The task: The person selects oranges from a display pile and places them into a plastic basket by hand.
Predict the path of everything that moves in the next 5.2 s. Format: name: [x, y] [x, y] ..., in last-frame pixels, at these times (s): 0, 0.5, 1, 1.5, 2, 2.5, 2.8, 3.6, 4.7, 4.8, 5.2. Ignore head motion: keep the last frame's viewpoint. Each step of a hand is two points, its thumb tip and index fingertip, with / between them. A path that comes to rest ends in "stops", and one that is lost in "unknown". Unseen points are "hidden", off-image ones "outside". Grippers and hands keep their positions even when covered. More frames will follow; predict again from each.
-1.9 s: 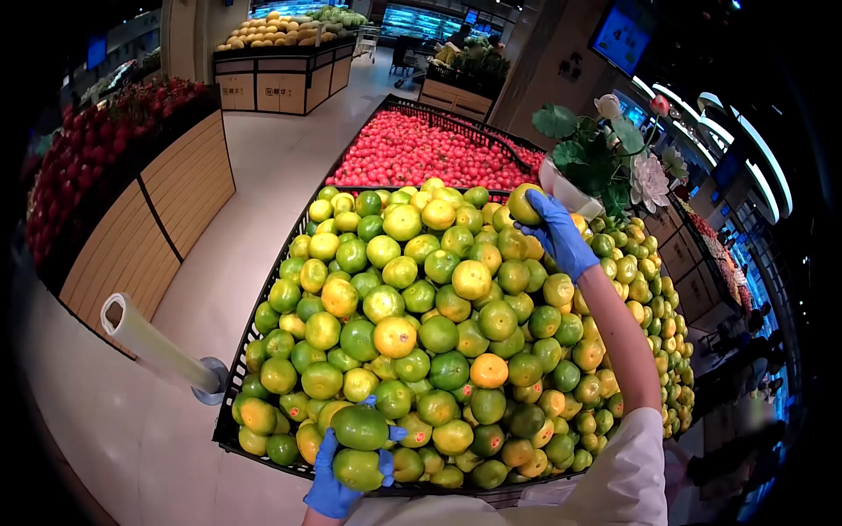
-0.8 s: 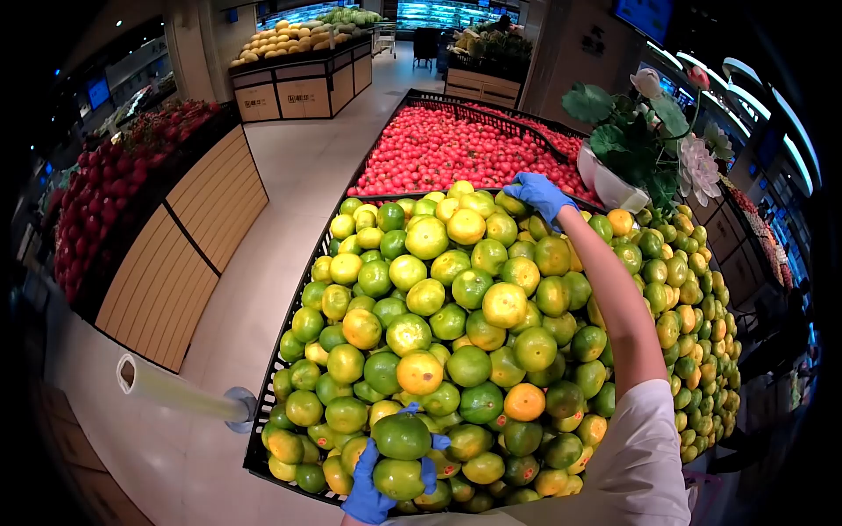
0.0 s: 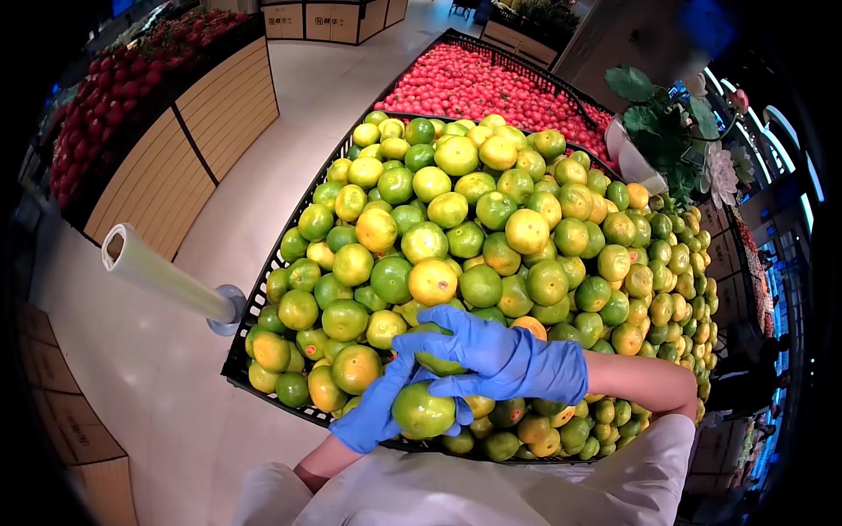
dark green orange: [439, 350] [571, 167] [561, 161] stops
light green orange: [424, 409] [409, 417] [426, 397] [417, 380] [477, 328] [461, 287] [456, 171] [474, 171] hidden hidden hidden
left hand: [405, 342]/[459, 357] [413, 363]/[459, 359] [427, 353]/[462, 351] [396, 332]/[444, 332] [435, 367]/[422, 315] [479, 322]/[474, 247] [461, 200]/[470, 146] [467, 189]/[483, 149] [610, 501]/[607, 495] [595, 520]/[596, 519] outside
right hand: [437, 384]/[407, 338] [570, 164]/[570, 143] [554, 151]/[566, 143] [495, 248]/[496, 204] [492, 322]/[456, 295] [497, 324]/[478, 300] [533, 356]/[511, 336] [556, 402]/[532, 396] outside outside outside

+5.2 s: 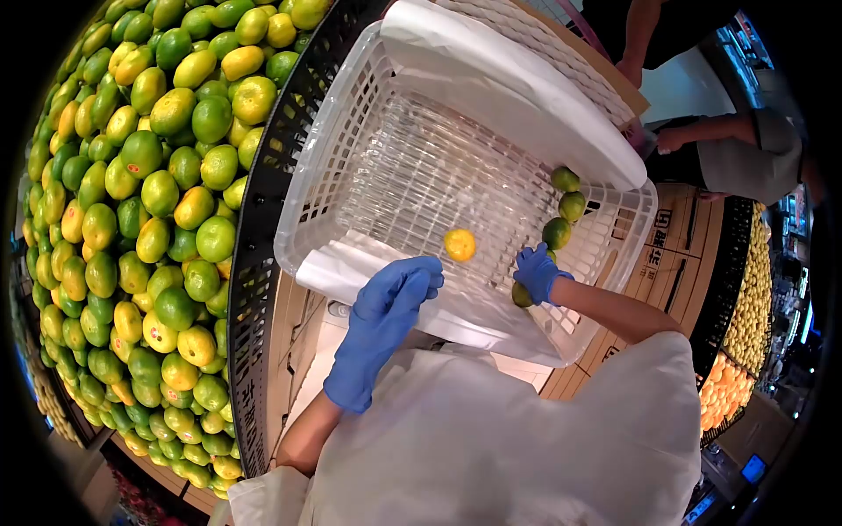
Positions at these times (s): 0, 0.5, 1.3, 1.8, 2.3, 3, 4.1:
green and yellow orange: [529, 270] [532, 264] [457, 255] [451, 269] [437, 289] [319, 375] [196, 454]
half green, half golden orange: [556, 233] [556, 233] [547, 226] [512, 229] [465, 234] [318, 310] [156, 430]
small green orange: [564, 179] [564, 179] [564, 179] [564, 179] [560, 177] [545, 190] [117, 98]
left hand: [421, 277]/[436, 263] [463, 254]/[474, 251] [439, 213]/[472, 218] [442, 228]/[458, 212] [423, 235]/[458, 204] [275, 347]/[302, 278] [159, 452]/[144, 408]
right hand: [531, 288]/[524, 277] [533, 276]/[526, 268] [541, 247]/[534, 236] [508, 210]/[495, 209] [537, 182]/[548, 165] [528, 188]/[535, 183] [103, 160]/[87, 121]

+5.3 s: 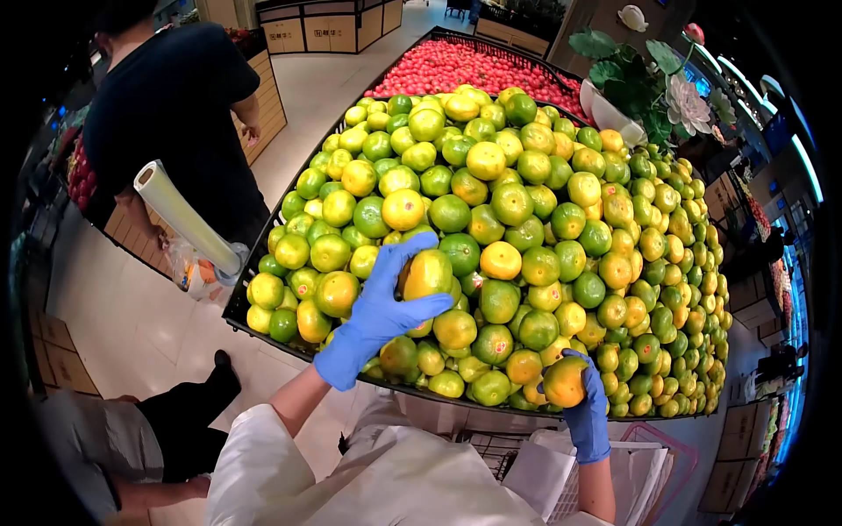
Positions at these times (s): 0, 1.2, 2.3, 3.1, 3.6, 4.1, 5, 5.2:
green and yellow orange: [426, 276] [434, 172] stops
half green, half golden orange: [566, 381] [586, 160] [575, 148] stops
golden orange with green side: outside outside outside outside outside outside [597, 436] [584, 376]
yellow orange with green patches: hidden hidden hidden outside outside [593, 505] [537, 417] [497, 378]
left hand: [449, 305]/[431, 241] [438, 173]/[435, 128] [557, 415]/[573, 411] outside [598, 524]/[591, 518] [604, 484]/[599, 492] [533, 386]/[545, 386] [497, 381]/[510, 350]
right hand: [591, 368]/[568, 354] [582, 154]/[598, 144] [667, 448]/[663, 441] outside outside/[589, 523] outside [610, 436]/[595, 416] [584, 384]/[587, 358]

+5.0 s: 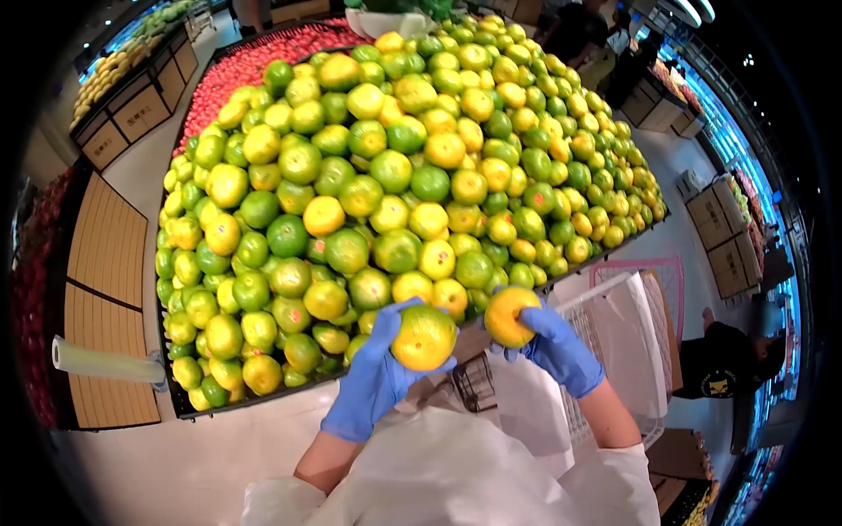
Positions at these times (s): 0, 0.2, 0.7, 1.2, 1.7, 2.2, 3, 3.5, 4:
golden orange with green side: [512, 317] [448, 268] [396, 42] [357, 51] [347, 50] stops
yellow orange with green patches: [424, 337] [355, 326] [306, 293] [296, 266] [296, 216] [303, 33] [311, 60] [187, 67] [187, 67]
left hand: [391, 312]/[417, 302] [344, 330]/[353, 291] [273, 286]/[310, 267] [248, 252]/[289, 238] [230, 202]/[280, 188] [223, 226]/[243, 206] [236, 247]/[251, 228] [239, 258]/[258, 230] [218, 331]/[245, 299]
right hand: [524, 310]/[501, 297] [448, 277]/[445, 249] [393, 33]/[406, 33] [355, 43]/[363, 44] [297, 240]/[270, 202] [288, 32]/[298, 22] [292, 59]/[298, 58] [139, 95]/[109, 94] [159, 287]/[118, 266]

